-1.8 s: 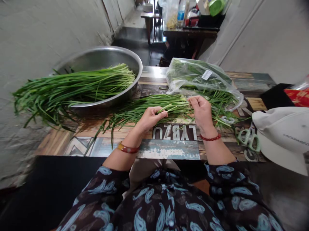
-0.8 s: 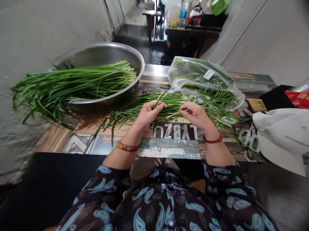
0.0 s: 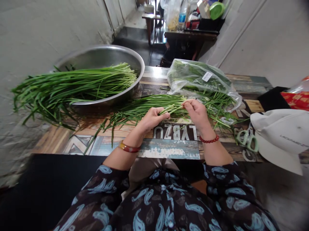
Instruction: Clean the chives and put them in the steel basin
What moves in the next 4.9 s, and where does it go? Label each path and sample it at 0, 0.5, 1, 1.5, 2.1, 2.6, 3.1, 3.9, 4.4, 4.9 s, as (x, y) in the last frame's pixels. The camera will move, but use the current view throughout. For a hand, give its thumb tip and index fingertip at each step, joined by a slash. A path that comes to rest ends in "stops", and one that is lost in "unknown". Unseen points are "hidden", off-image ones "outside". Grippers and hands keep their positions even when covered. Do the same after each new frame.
small bunch of green chives: (163, 112) (164, 111) (164, 111) (163, 112) (164, 112) (165, 111) (165, 112) (153, 101) (161, 109) (160, 108)
left hand: (171, 115)/(168, 120) (172, 115)/(166, 119) (171, 116)/(165, 119) (172, 117)/(167, 120) (171, 116)/(166, 119) (171, 116)/(167, 118) (173, 115)/(168, 119) (163, 102)/(161, 105) (168, 111)/(166, 112) (165, 110)/(163, 115)
right hand: (185, 104)/(182, 107) (177, 110)/(175, 110) (182, 105)/(182, 108) (186, 101)/(184, 105) (184, 103)/(184, 106) (177, 108)/(177, 104) (181, 104)/(180, 106) (181, 106)/(181, 106) (175, 109)/(175, 111) (187, 105)/(183, 109)

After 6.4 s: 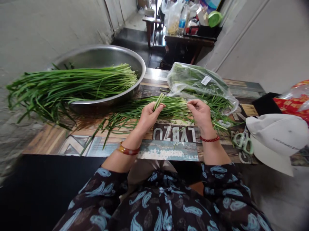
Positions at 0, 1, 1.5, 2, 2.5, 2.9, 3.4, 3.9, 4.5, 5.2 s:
small bunch of green chives: (157, 105) (165, 110) (165, 111) (153, 102) (155, 103) (153, 102) (166, 113) (165, 112) (165, 113) (151, 102)
left hand: (163, 105)/(165, 107) (168, 112)/(169, 108) (169, 113)/(164, 120) (160, 103)/(159, 106) (162, 105)/(162, 109) (161, 103)/(162, 106) (174, 116)/(171, 121) (174, 116)/(169, 121) (175, 117)/(171, 120) (160, 102)/(159, 102)
right hand: (187, 105)/(186, 105) (178, 110)/(178, 113) (182, 104)/(181, 113) (187, 106)/(186, 107) (189, 104)/(188, 105) (187, 108)/(184, 110) (178, 110)/(177, 112) (183, 104)/(183, 107) (182, 106)/(176, 106) (175, 125)/(171, 129)

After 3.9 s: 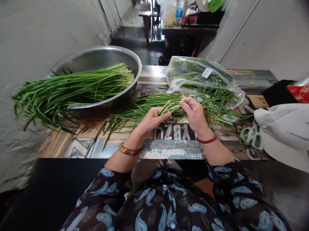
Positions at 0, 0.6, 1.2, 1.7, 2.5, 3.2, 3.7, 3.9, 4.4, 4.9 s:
small bunch of green chives: (164, 110) (163, 111) (148, 102) (159, 105) (153, 102) (162, 109) (165, 110) (165, 111) (166, 112) (150, 100)
left hand: (172, 114)/(168, 120) (173, 115)/(170, 119) (157, 100)/(156, 101) (166, 108)/(164, 112) (163, 104)/(163, 106) (172, 114)/(167, 117) (173, 117)/(166, 120) (173, 117)/(166, 121) (172, 116)/(165, 121) (159, 101)/(157, 105)
right hand: (182, 101)/(182, 104) (181, 103)/(175, 103) (174, 123)/(171, 127) (188, 104)/(185, 103) (184, 103)/(182, 105) (179, 104)/(178, 105) (180, 104)/(177, 110) (180, 104)/(177, 106) (184, 101)/(182, 105) (186, 106)/(185, 108)

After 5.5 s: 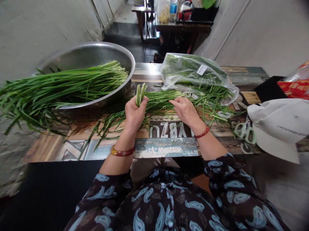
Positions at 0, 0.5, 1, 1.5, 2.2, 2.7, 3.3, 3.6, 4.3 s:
small bunch of green chives: (140, 98) (154, 105) (152, 104) (151, 102) (144, 100) (159, 108) (158, 108) (157, 108) (159, 109)
left hand: (147, 98)/(147, 102) (155, 107)/(152, 113) (158, 106)/(157, 111) (157, 105)/(158, 106) (156, 103)/(156, 104) (168, 114)/(165, 116) (167, 114)/(165, 116) (165, 113)/(161, 116) (165, 114)/(164, 115)
right hand: (175, 108)/(169, 102) (184, 101)/(179, 101) (183, 104)/(178, 105) (180, 107)/(178, 107) (176, 106)/(176, 106) (169, 110)/(169, 107) (168, 112)/(167, 99) (180, 104)/(176, 98) (169, 111)/(169, 112)

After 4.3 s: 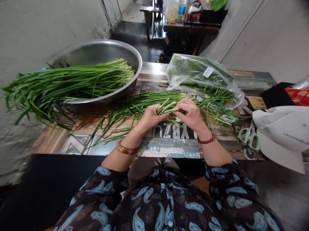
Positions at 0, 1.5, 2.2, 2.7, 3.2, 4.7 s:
small bunch of green chives: (164, 108) (161, 106) (160, 105) (154, 101) (149, 99) (164, 107)
left hand: (169, 114)/(168, 115) (168, 112)/(164, 114) (166, 107)/(164, 111) (164, 104)/(162, 106) (159, 99)/(158, 102) (171, 112)/(166, 117)
right hand: (173, 111)/(174, 112) (183, 106)/(184, 107) (183, 106)/(184, 107) (184, 103)/(183, 107) (184, 104)/(183, 106) (174, 108)/(174, 110)

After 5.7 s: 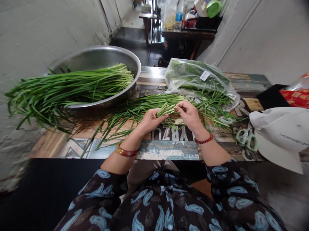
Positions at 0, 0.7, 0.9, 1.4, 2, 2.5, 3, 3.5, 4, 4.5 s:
small bunch of green chives: (163, 111) (164, 112) (164, 110) (155, 104) (153, 103) (162, 111) stops
left hand: (170, 116)/(164, 121) (170, 116)/(166, 121) (168, 114)/(162, 119) (164, 109)/(160, 110) (163, 107)/(162, 108) (170, 116)/(169, 115) (169, 115)/(165, 117) stops
right hand: (176, 107)/(177, 110) (172, 110)/(174, 113) (182, 102)/(182, 108) (183, 109)/(182, 111) (181, 108)/(179, 108) (173, 113)/(172, 109) (179, 110)/(176, 103) (181, 108)/(179, 111) (172, 113)/(172, 114) (187, 100)/(186, 104)

